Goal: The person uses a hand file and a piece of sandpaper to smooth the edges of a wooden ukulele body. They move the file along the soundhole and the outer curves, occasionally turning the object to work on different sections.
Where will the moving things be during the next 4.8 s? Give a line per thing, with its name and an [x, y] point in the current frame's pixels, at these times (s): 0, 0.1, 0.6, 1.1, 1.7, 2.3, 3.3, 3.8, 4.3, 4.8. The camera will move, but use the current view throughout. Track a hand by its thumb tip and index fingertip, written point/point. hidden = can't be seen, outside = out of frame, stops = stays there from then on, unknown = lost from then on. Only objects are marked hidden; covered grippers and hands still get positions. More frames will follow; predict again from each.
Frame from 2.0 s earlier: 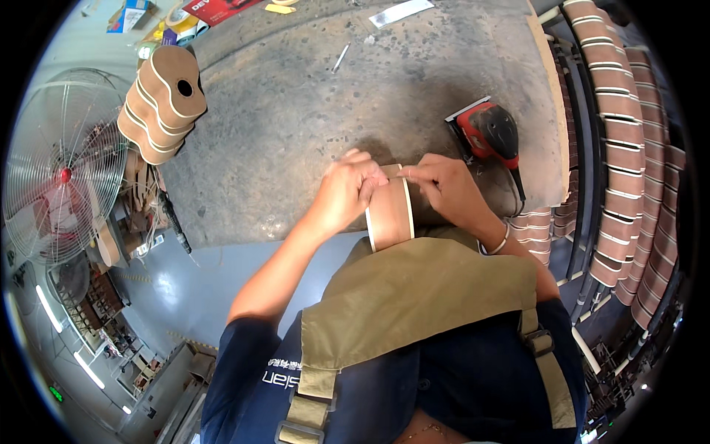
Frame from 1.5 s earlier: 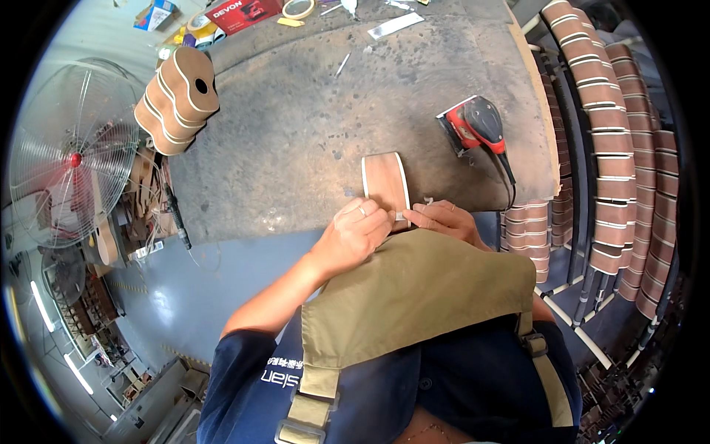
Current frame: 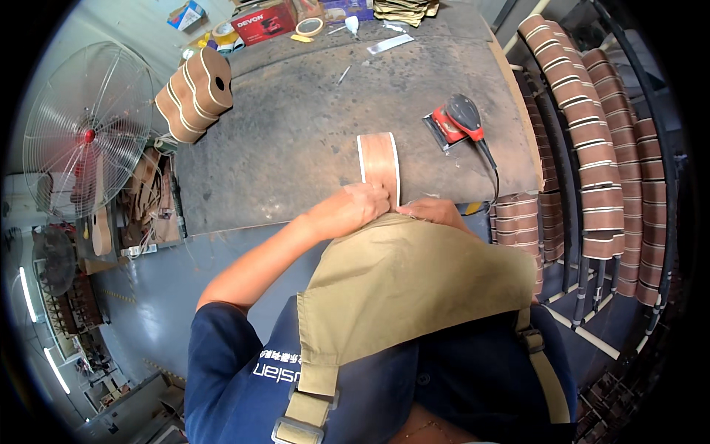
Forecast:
wooden ukulele body: [379, 172] [379, 177] [363, 154] [354, 173] [356, 174] [354, 174] [356, 180] [358, 178] [361, 192] hidden
small flat metal file blade: [394, 210] [395, 202] [397, 165] [399, 136] [345, 121] [385, 165] [350, 138] [398, 184] [361, 142] [388, 176]
left hand: [375, 214]/[384, 204] [381, 208]/[393, 196] [360, 166]/[338, 144] [347, 149]/[321, 119] [347, 147]/[334, 122] [347, 143]/[331, 121] [338, 186]/[342, 155] [337, 181]/[339, 152] [369, 200]/[359, 155] unknown
right hand: [412, 228]/[400, 213] [416, 235]/[403, 223] [460, 227]/[459, 216] [401, 143]/[399, 140] [355, 123]/[347, 121] [389, 169]/[382, 165] [357, 137]/[350, 139] [400, 185]/[396, 178] [367, 143]/[360, 143] [390, 179]/[385, 174]

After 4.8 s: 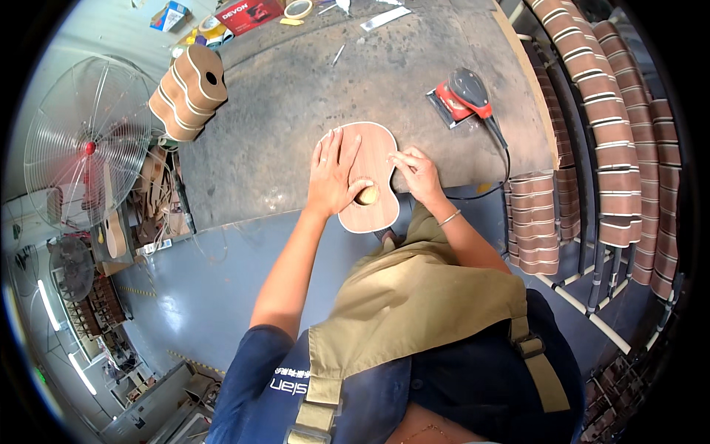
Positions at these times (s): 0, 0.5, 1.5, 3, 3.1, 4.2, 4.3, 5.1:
wooden ukulele body: hidden hidden [351, 159] [362, 152] [363, 152] [354, 142] stops
small flat metal file blade: [392, 159] hidden hidden [398, 155] [400, 159] [336, 102] [347, 102] [385, 146]
right hand: [394, 162]/[389, 156] [393, 222]/[388, 218] [461, 189]/[460, 187] [403, 159]/[396, 154] [405, 165]/[399, 159] [341, 99]/[334, 101] [354, 103]/[346, 104] [385, 154]/[383, 146]

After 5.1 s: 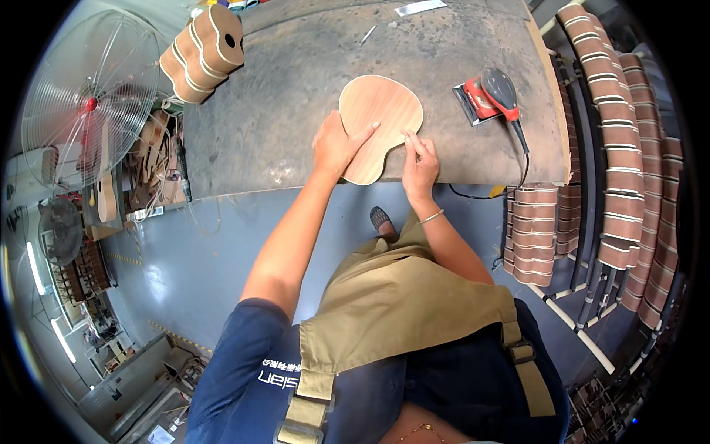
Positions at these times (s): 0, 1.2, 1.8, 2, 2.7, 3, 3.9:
wooden ukulele body: [377, 125] [421, 151] [587, 283] [602, 282] [618, 248] [619, 258] [614, 271]
wooden ukulele body: [220, 40] [220, 40] [220, 40] [220, 40] [220, 40] [218, 37] [273, 68]
left hand: [377, 127]/[344, 128] [411, 163]/[395, 126] [531, 269]/[545, 241] [511, 253]/[513, 241] [332, 117]/[318, 110] [245, 54]/[215, 50] [266, 84]/[250, 88]
right hand: [404, 141]/[403, 133] [439, 227]/[449, 207] [592, 309]/[595, 303] [610, 303]/[607, 301] [624, 251]/[629, 263] [603, 198]/[618, 203] [503, 180]/[515, 158]

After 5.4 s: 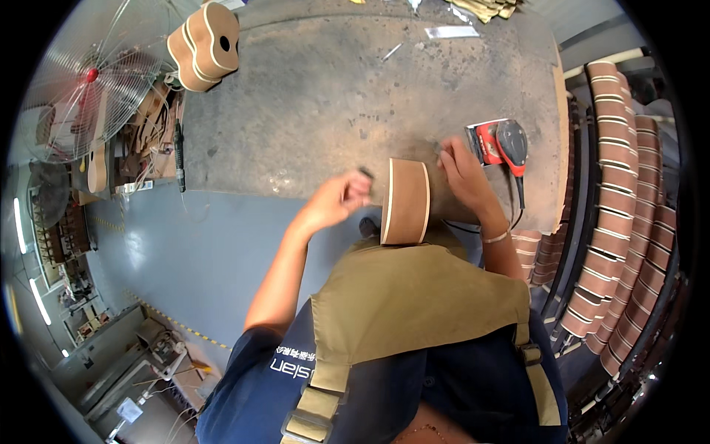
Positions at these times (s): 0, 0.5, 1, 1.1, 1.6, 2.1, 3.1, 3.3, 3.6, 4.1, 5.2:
small flat metal file blade: [365, 173] [395, 145] [398, 166] [398, 169] [395, 150] [393, 150] [392, 167] [392, 171] [390, 215] [391, 214] [390, 230]
left hand: [370, 202]/[369, 186] [380, 142]/[379, 143] [374, 163]/[386, 163] [374, 163]/[385, 163] [378, 155]/[384, 154] [379, 151]/[384, 149] [365, 187]/[381, 182] [368, 170]/[381, 162] [366, 211]/[380, 210] [367, 213]/[381, 211] [373, 236]/[383, 236]
right hand: [441, 154]/[440, 149] [411, 148]/[411, 147] [417, 167]/[416, 168] [417, 171]/[416, 171] [413, 155]/[412, 155] [410, 150]/[410, 151] [416, 197]/[407, 185] [414, 177]/[406, 164] [412, 222]/[402, 213] [411, 232]/[401, 217] [407, 242]/[406, 236]

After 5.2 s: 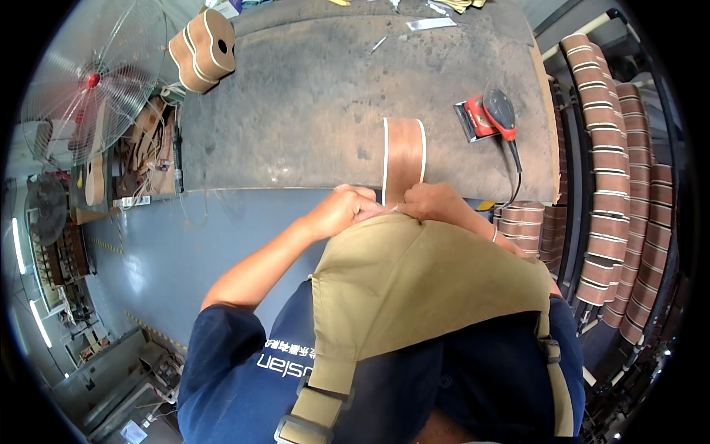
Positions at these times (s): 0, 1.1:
small flat metal file blade: [392, 208] [412, 139]
left hand: [375, 215]/[385, 214] [392, 137]/[398, 137]
right hand: [409, 219]/[408, 213] [438, 152]/[423, 135]

